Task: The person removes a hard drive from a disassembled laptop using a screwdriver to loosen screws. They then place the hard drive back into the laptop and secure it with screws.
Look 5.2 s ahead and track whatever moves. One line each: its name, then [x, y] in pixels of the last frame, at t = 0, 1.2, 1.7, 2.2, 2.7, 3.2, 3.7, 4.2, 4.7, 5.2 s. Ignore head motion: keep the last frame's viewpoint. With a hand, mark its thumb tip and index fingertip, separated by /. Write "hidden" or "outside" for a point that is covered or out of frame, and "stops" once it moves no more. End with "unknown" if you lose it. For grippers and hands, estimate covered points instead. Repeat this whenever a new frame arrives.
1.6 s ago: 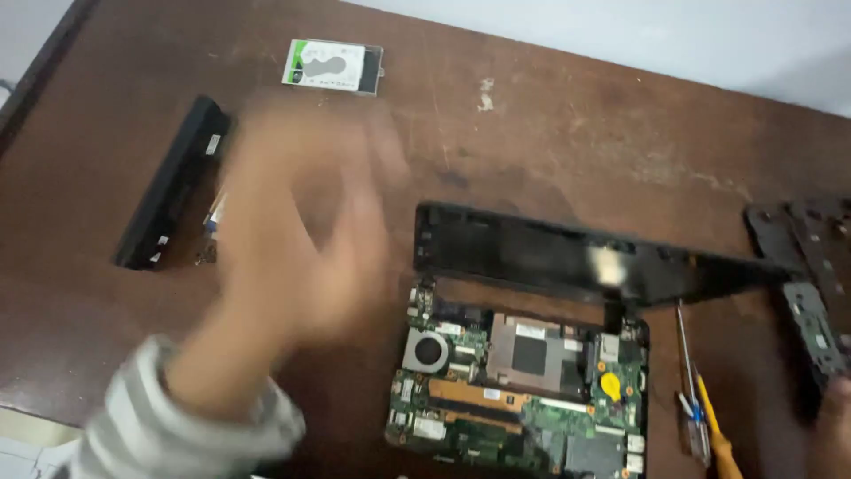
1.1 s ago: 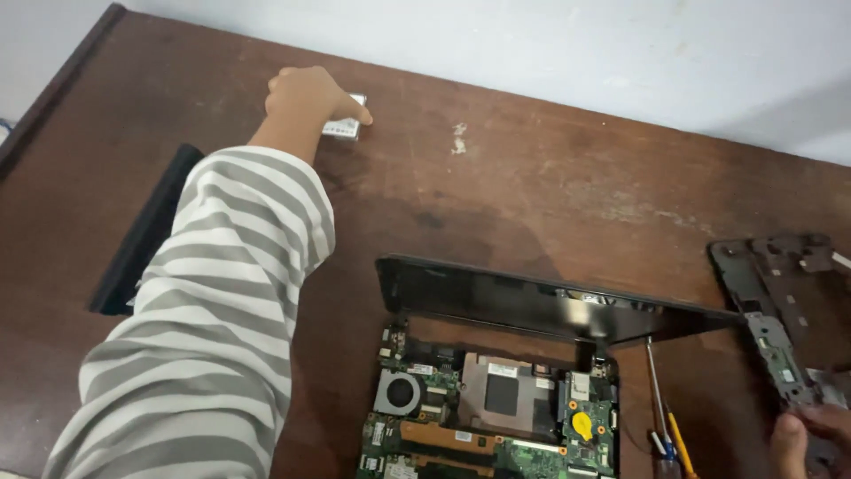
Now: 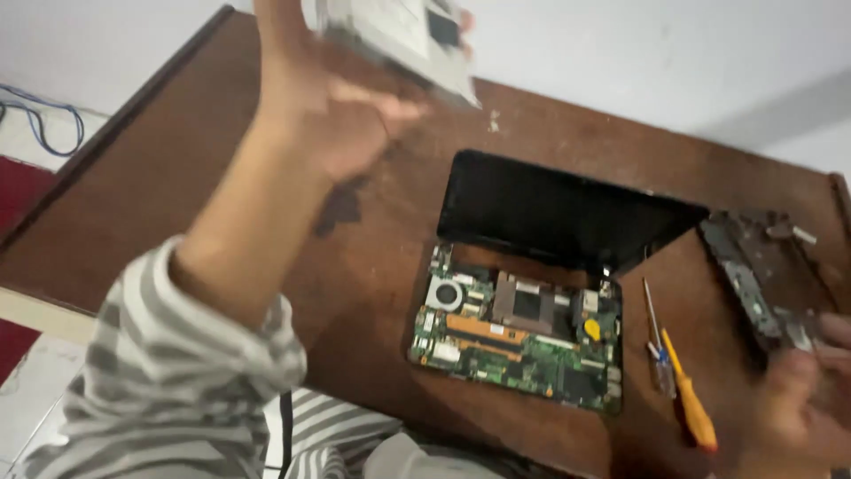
hard drive with white and green label: [396, 47] [583, 281] [581, 284] [591, 304] [564, 288] [563, 281] [564, 276] [574, 283] [577, 290] [570, 293]
left hand: outside [537, 283]/[546, 267] [534, 276]/[539, 265] [542, 282]/[549, 275] [523, 273]/[514, 257] [527, 261]/[529, 251] [538, 276]/[538, 238] [541, 288]/[552, 260] [547, 289]/[548, 272] [546, 287]/[534, 279]

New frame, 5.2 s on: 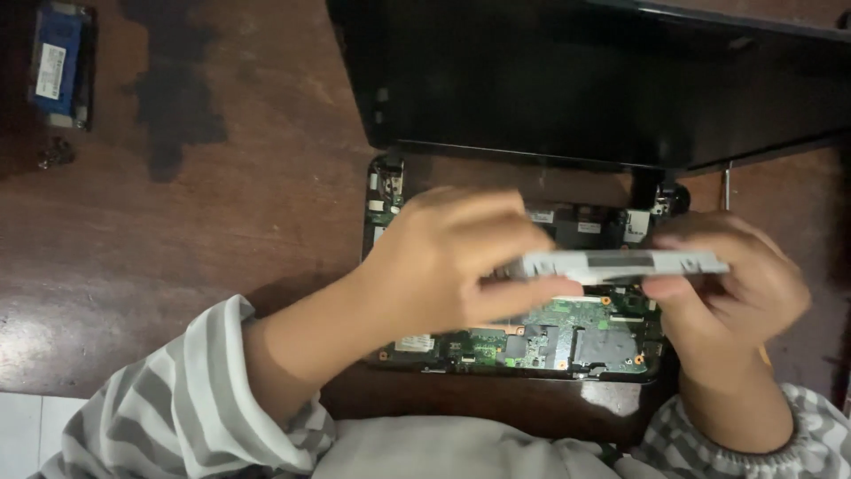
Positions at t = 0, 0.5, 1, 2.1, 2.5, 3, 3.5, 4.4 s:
hard drive with white and green label: [612, 265] [586, 294] [551, 321] [536, 320] stops
left hand: [573, 291]/[548, 260] [546, 292]/[527, 277] [496, 338]/[506, 313] outside outside [254, 90]/[249, 96] [235, 185]/[253, 149] [238, 180]/[244, 177]
right hand: [643, 277]/[666, 243] [606, 304]/[631, 286] [579, 349]/[595, 351] [714, 374]/[781, 343] [717, 379]/[780, 347] [719, 383]/[769, 351] [725, 346]/[755, 327] [723, 337]/[755, 322]

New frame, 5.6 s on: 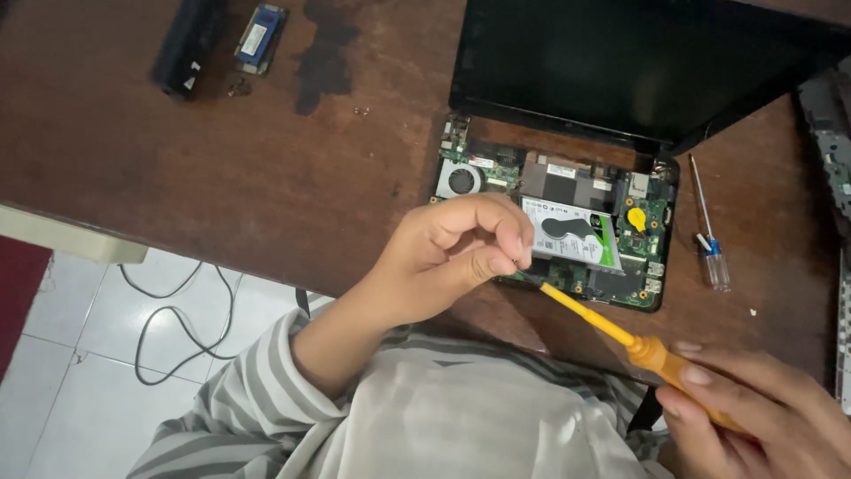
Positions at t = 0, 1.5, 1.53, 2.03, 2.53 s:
hard drive with white and green label: [569, 234] [569, 234] [569, 234] [589, 218] [594, 214]
yellow screwdriver with red end: [645, 351] [681, 321] [688, 320] [725, 292] [671, 250]
tiny screw: [520, 273] hidden hidden [613, 220] [561, 213]
left hand: [511, 257]/[516, 255] [535, 282]/[566, 197] [527, 278]/[562, 203] [555, 220]/[551, 207] [552, 217]/[527, 205]
right hand: [669, 380]/[688, 373] [677, 344]/[738, 359] [684, 346]/[746, 359] [733, 325]/[803, 345] [744, 319]/[709, 281]

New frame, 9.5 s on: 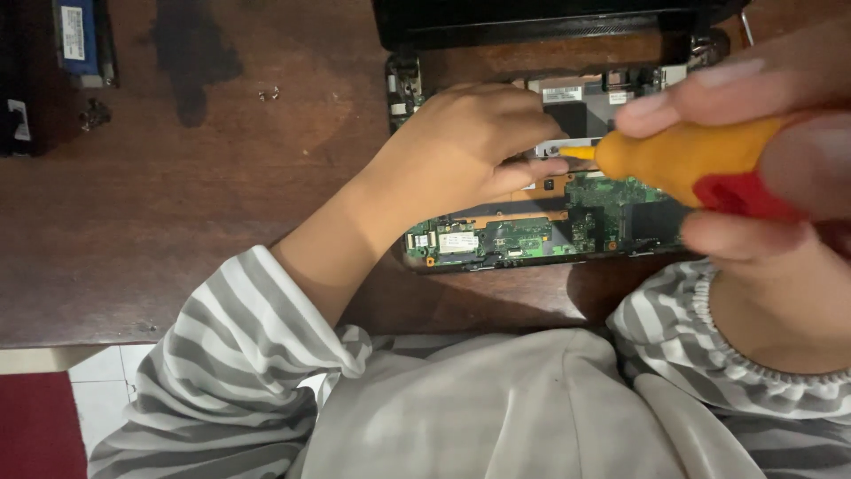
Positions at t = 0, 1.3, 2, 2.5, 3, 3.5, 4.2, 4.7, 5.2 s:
hard drive with white and green label: [578, 148] [578, 147] [579, 147] [582, 146] [594, 146] [594, 147] [598, 147] [628, 160] [592, 197]
yellow screwdriver with red end: [658, 157] [668, 144] [656, 151] [664, 132] [674, 117] [687, 134] [687, 118] outside outside
left hand: [567, 171]/[549, 145] [568, 170]/[548, 146] [569, 172]/[549, 145] [568, 169]/[545, 146] [565, 171]/[539, 148] [565, 169]/[535, 151] [571, 177]/[534, 155] [574, 180]/[560, 150] [535, 257]/[544, 192]
right hand: [664, 229]/[739, 176] [673, 175]/[728, 123] [648, 185]/[759, 152] [662, 153]/[794, 94] [758, 136]/[721, 81] [711, 150]/[792, 117] [690, 108]/[759, 92] outside outside

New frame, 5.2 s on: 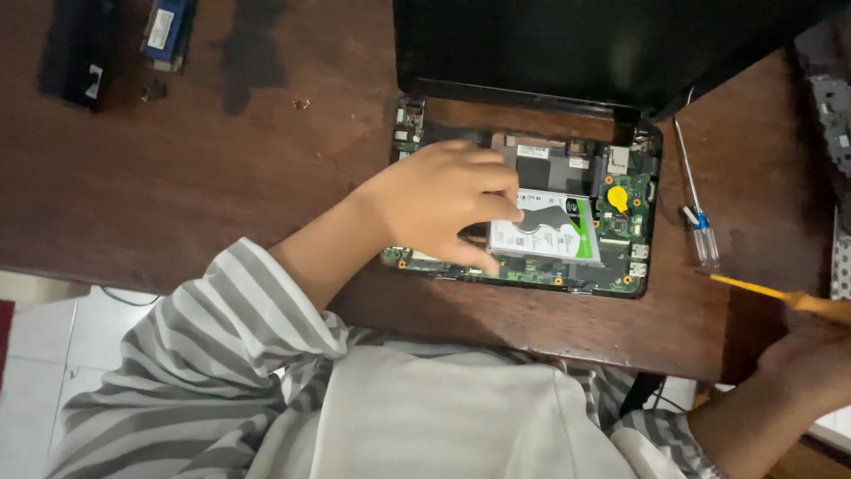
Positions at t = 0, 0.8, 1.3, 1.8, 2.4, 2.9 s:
hard drive with white and green label: [543, 226] [542, 246] stops
yellow screwdriver with red end: [798, 301] [776, 290] [794, 278] [763, 376] [708, 388] [684, 369]
screwdriver with clear and blue handle: [698, 213] [698, 213] [700, 219] [709, 251] stops
tiny screw: hidden hidden hidden [473, 286] [519, 332] [522, 311]
left hand: [493, 275]/[508, 221] [285, 109]/[301, 105] [279, 115]/[286, 112] [461, 270]/[455, 263] [514, 327]/[512, 318] [520, 313]/[518, 303]
right hand: [846, 300]/[829, 294] [841, 305]/[823, 302] [849, 303]/[840, 306] [824, 361]/[810, 387] [824, 472]/[802, 418] [821, 442]/[785, 390]

